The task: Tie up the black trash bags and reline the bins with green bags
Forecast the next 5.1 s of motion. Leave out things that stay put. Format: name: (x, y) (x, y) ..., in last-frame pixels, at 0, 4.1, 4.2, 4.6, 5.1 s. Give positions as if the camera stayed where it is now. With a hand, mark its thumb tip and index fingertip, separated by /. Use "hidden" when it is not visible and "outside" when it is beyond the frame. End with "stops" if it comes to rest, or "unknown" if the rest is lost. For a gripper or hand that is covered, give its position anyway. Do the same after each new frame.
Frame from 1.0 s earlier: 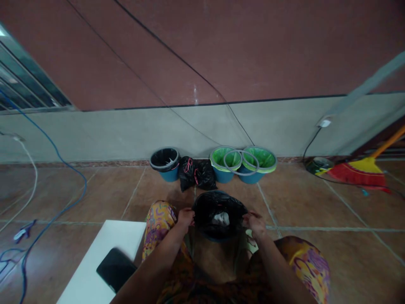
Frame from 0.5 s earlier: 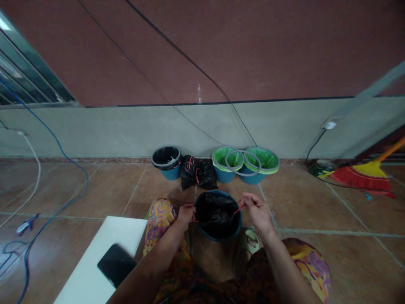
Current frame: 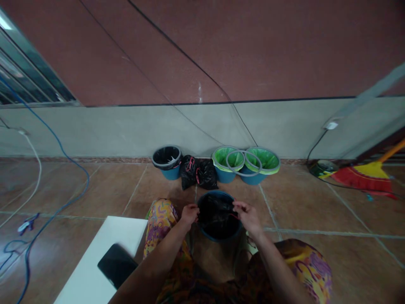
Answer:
left hand: (200, 210)/(201, 208) (217, 210)/(218, 220) (217, 209)/(218, 217) (214, 213)/(218, 214) (216, 212)/(218, 214)

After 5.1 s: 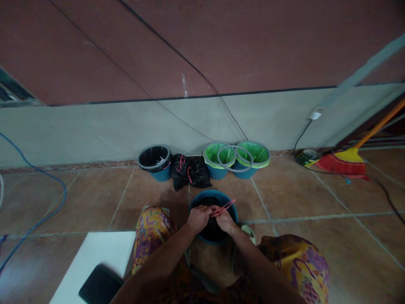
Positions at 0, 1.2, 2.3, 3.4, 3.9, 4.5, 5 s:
right hand: (212, 215)/(207, 213) (216, 214)/(212, 209) (215, 216)/(211, 219) (220, 213)/(216, 216) (212, 204)/(207, 204) (221, 212)/(216, 210) (220, 214)/(217, 219)

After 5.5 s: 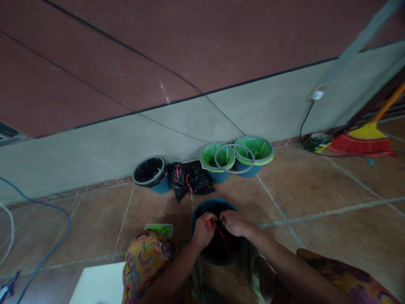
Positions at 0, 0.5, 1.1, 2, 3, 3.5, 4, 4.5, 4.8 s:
left hand: (212, 226)/(218, 223) (215, 222)/(218, 223) (217, 224)/(218, 226) (216, 224)/(216, 227) (215, 218)/(212, 227) (211, 230)/(214, 222) (216, 237)/(216, 236) (216, 227)/(219, 229) (213, 219)/(217, 212)

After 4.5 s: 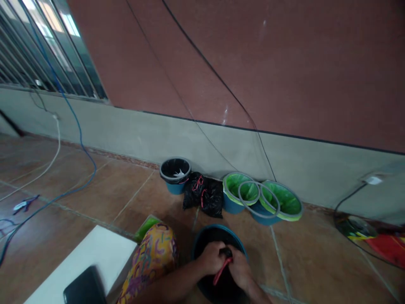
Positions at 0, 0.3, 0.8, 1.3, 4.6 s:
black trash bag with red drawstring: (221, 269) (226, 269) (221, 213) (210, 181) (209, 186)
left hand: (224, 256)/(226, 260) (235, 248)/(240, 243) (215, 206)/(210, 182) (208, 183)/(205, 169) (147, 204)/(150, 204)
right hand: (229, 259)/(219, 252) (242, 250)/(229, 239) (225, 178)/(222, 178) (214, 162)/(213, 162) unknown

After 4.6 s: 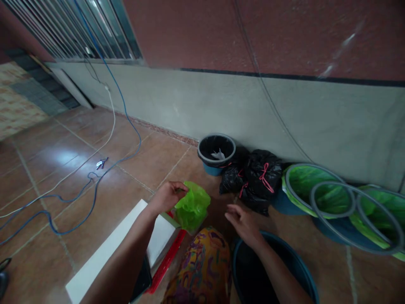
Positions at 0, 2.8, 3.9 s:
green plastic bag: (192, 207) (361, 283) outside
left hand: (185, 194)/(189, 194) (310, 277)/(307, 227) (267, 241)/(266, 237)

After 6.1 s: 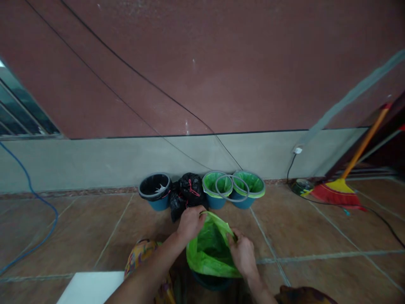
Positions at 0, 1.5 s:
green plastic bag: (213, 247) (216, 262)
left hand: (205, 214)/(208, 217) (184, 219)/(188, 218)
right hand: (229, 234)/(225, 231) (236, 243)/(239, 232)

